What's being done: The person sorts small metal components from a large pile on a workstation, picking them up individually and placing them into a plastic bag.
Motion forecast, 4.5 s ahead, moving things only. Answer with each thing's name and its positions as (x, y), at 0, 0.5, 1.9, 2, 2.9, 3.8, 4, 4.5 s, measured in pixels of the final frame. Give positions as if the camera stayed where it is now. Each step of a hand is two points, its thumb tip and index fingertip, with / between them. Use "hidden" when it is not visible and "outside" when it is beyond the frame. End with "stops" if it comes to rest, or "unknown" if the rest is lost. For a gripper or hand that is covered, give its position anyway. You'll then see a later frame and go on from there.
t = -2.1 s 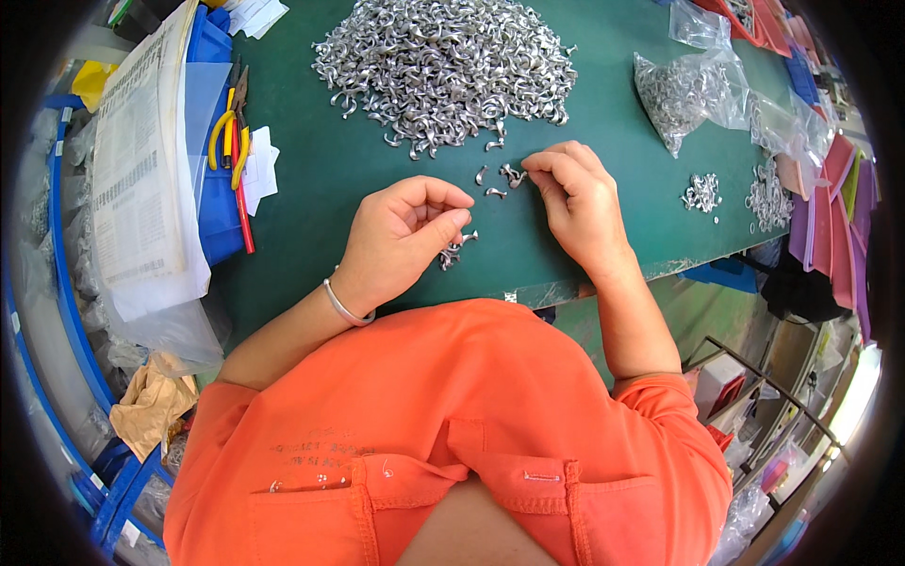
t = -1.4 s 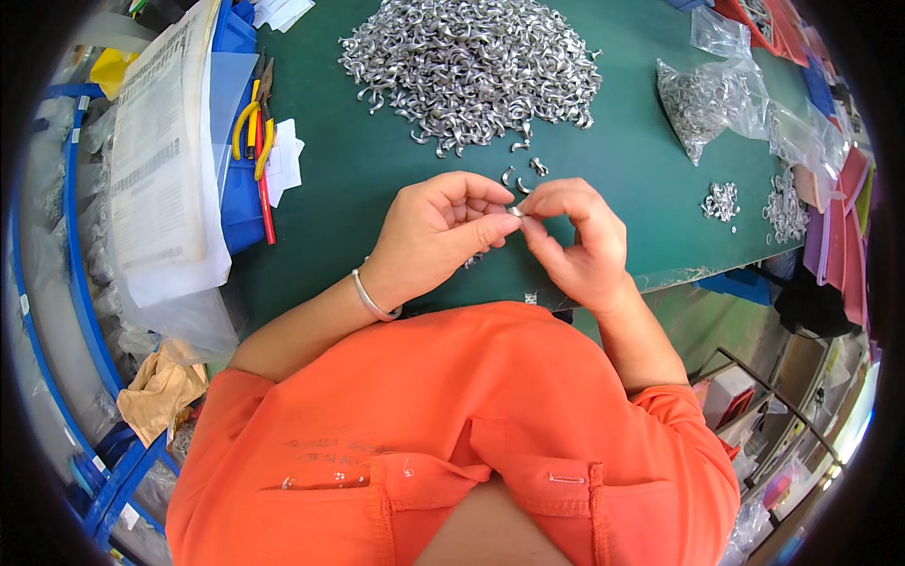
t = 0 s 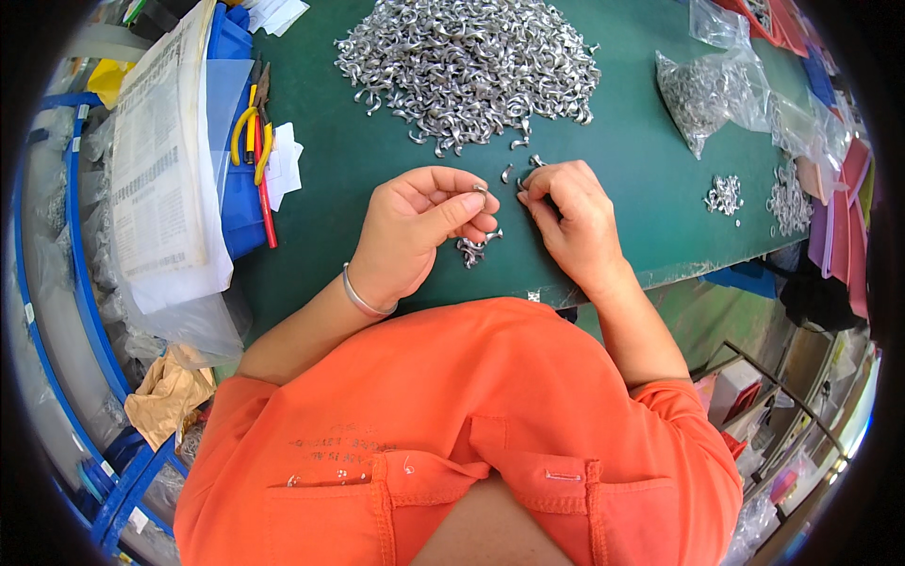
small curved silver metal piece: (481, 190) (485, 207) (532, 190) (585, 151) hidden hidden hidden hidden
small curved silver metal piece: (537, 161) (537, 161) (537, 161) (537, 161) (529, 185) (521, 203) (521, 202) (501, 199)
left hand: (471, 198)/(480, 187) (470, 212)/(482, 201) (521, 203)/(525, 185) (503, 199)/(505, 179) (510, 201)/(511, 169) (499, 212)/(500, 208) (509, 210)/(504, 198) (481, 207)/(481, 200)
right hand: (529, 197)/(538, 194) (603, 165)/(617, 175) (537, 206)/(549, 190) (600, 160)/(611, 156) (540, 183)/(553, 178) (524, 215)/(563, 177) (530, 213)/(570, 181) (543, 190)/(556, 176)

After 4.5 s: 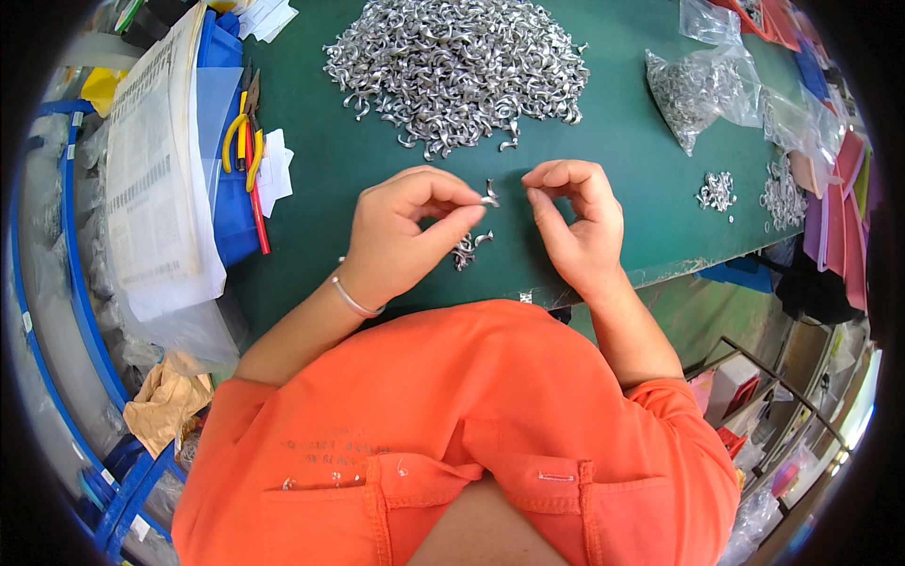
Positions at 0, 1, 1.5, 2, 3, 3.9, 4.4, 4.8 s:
small curved silver metal piece: (491, 188) (491, 188) (491, 188) (491, 188) (491, 188) (491, 188) (482, 204) (488, 213)
small curved silver metal piece: hidden hidden (506, 147) (493, 192) (483, 202) hidden hidden hidden
left hand: (471, 210)/(470, 203) (448, 198)/(453, 192) (464, 206)/(466, 193) (489, 217)/(488, 198) (476, 207)/(480, 201) (446, 182)/(456, 179) (467, 194)/(478, 190) (471, 204)/(478, 198)
right hand: (533, 192)/(545, 177) (755, 83)/(762, 83) (514, 153)/(517, 147) (502, 201)/(526, 208) (499, 214)/(512, 199) (517, 179)/(529, 163) (489, 221)/(511, 212) (490, 219)/(517, 194)

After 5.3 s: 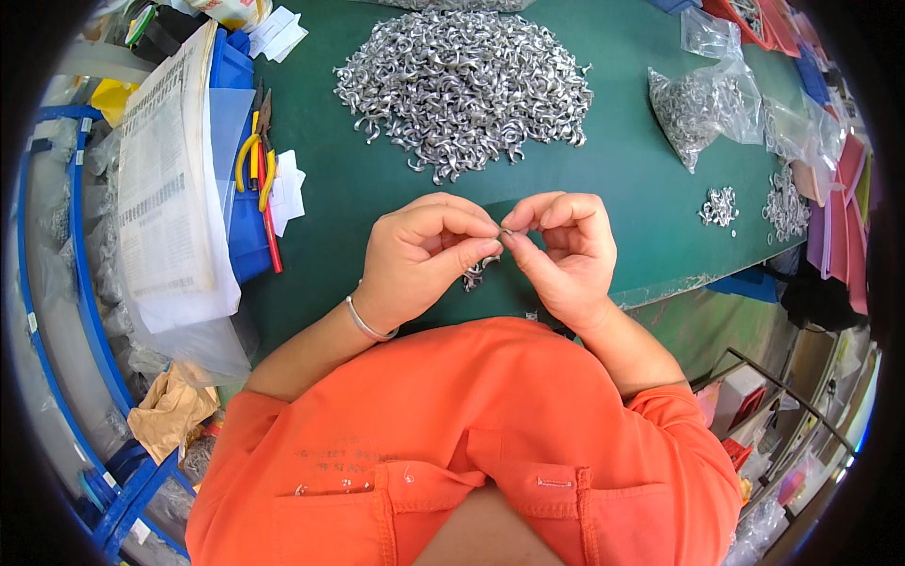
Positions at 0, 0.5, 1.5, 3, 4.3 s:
small curved silver metal piece: (512, 160) (513, 155) (501, 223) hidden hidden
small curved silver metal piece: hidden hidden (509, 171) (498, 230) hidden
left hand: (488, 245)/(491, 235) (468, 259)/(470, 253) (490, 232)/(493, 211) (482, 238)/(481, 232) (484, 217)/(483, 194)
right hand: (509, 237)/(542, 219) (527, 163)/(534, 156) (509, 225)/(531, 234) (508, 235)/(524, 226) (528, 205)/(535, 200)

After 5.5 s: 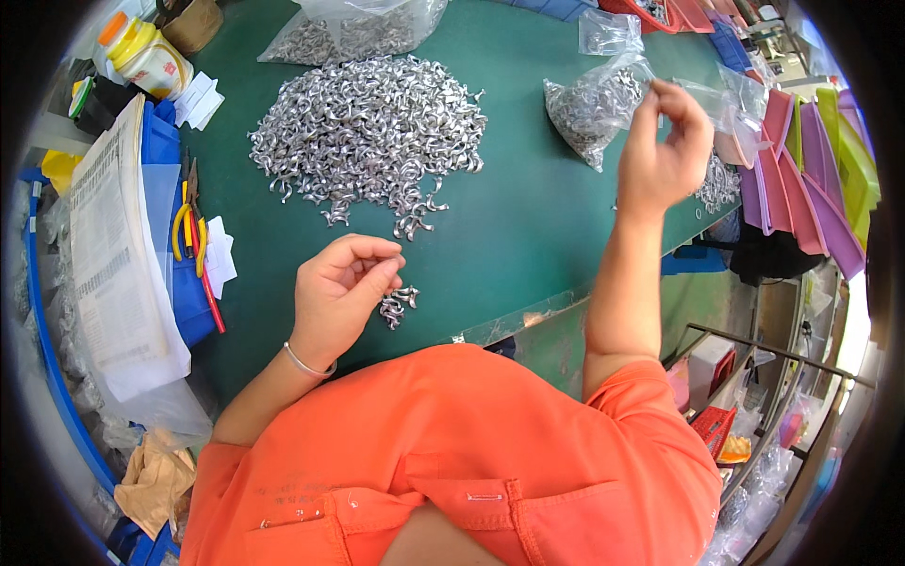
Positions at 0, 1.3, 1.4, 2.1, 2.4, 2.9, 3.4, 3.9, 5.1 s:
small curved silver metal piece: hidden (421, 262) (419, 265) (418, 224) (481, 220) (649, 89) hidden hidden hidden
small curved silver metal piece: hidden hidden hidden hidden hidden (406, 231) (408, 241) (410, 250) (403, 257)
left hand: (391, 264)/(396, 249) (411, 276)/(415, 264) (411, 277)/(415, 265) (409, 258)/(409, 236) (415, 244)/(416, 234) (391, 225)/(387, 219) (395, 243)/(388, 225) (402, 258)/(393, 230) (397, 264)/(393, 249)
right hand: (636, 98)/(647, 99) (431, 274)/(440, 281) (431, 276)/(440, 282) (436, 225)/(447, 224) (497, 215)/(512, 219) (656, 98)/(665, 100) (413, 249)/(427, 236) (423, 258)/(439, 263) (413, 265)/(429, 240)

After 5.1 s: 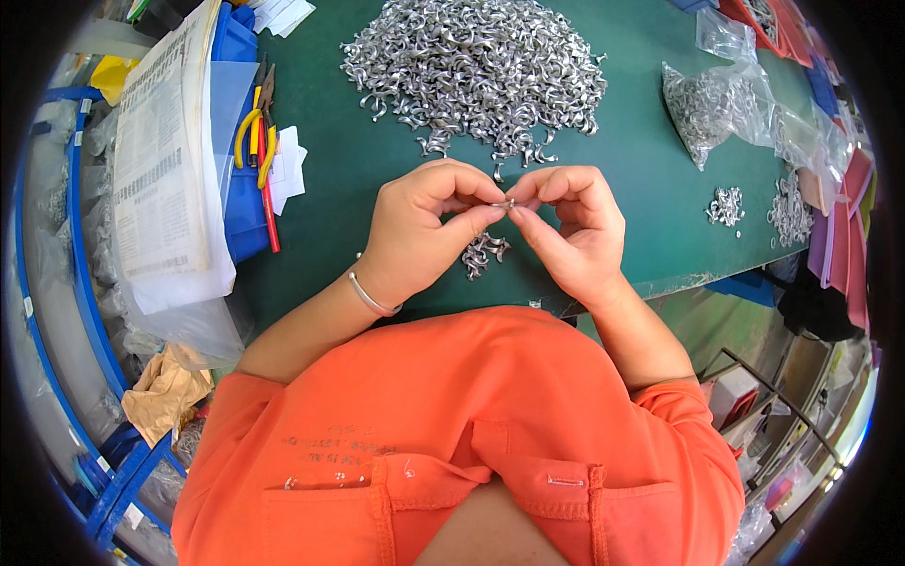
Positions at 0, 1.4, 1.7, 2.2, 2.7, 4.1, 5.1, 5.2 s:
small curved silver metal piece: hidden (502, 197) (503, 203) (480, 234) hidden hidden hidden hidden
small curved silver metal piece: hidden hidden hidden (531, 176) (516, 200) (505, 200) hidden hidden
left hand: (494, 212)/(495, 194) (488, 195)/(490, 190) (489, 215)/(488, 204) (467, 247)/(473, 242) (501, 202)/(505, 196) (496, 208)/(498, 200) (461, 171)/(462, 147) (469, 170)/(468, 148)
right hand: (513, 216)/(539, 193) (513, 202)/(533, 196) (539, 189)/(549, 175) (546, 181)/(557, 168) (527, 205)/(544, 205) (517, 208)/(538, 213) (515, 166)/(527, 165) (516, 166)/(527, 165)

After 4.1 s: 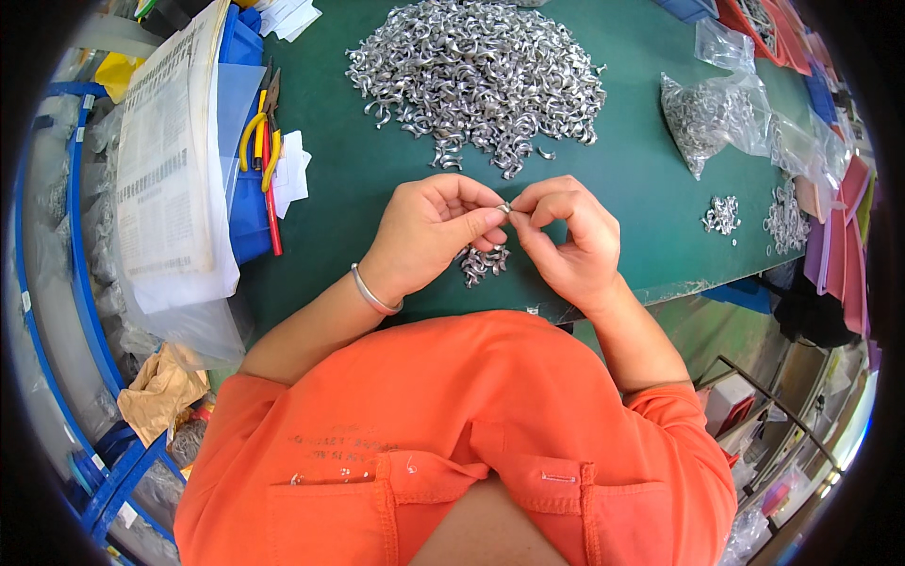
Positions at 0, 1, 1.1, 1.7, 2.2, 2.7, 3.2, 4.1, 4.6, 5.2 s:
small curved silver metal piece: hidden hidden (503, 171) (501, 192) (507, 213) (491, 243) hidden hidden hidden hidden
small curved silver metal piece: hidden hidden hidden hidden (526, 166) (525, 169) (502, 200) hidden hidden hidden
left hand: (495, 216)/(498, 208) (461, 179)/(463, 155) (470, 178)/(469, 156) (488, 200)/(487, 187) (495, 223)/(493, 205) (481, 243)/(480, 235) (490, 217)/(491, 188) (473, 185)/(470, 158) (480, 190)/(478, 174) (483, 204)/(484, 179)
right hand: (516, 216)/(536, 221) (514, 174)/(526, 173) (515, 175)/(526, 174) (508, 204)/(530, 192) (519, 219)/(545, 210) (532, 182)/(549, 175) (516, 210)/(529, 221) (497, 178)/(499, 175) (493, 195)/(505, 169) (514, 183)/(527, 174)

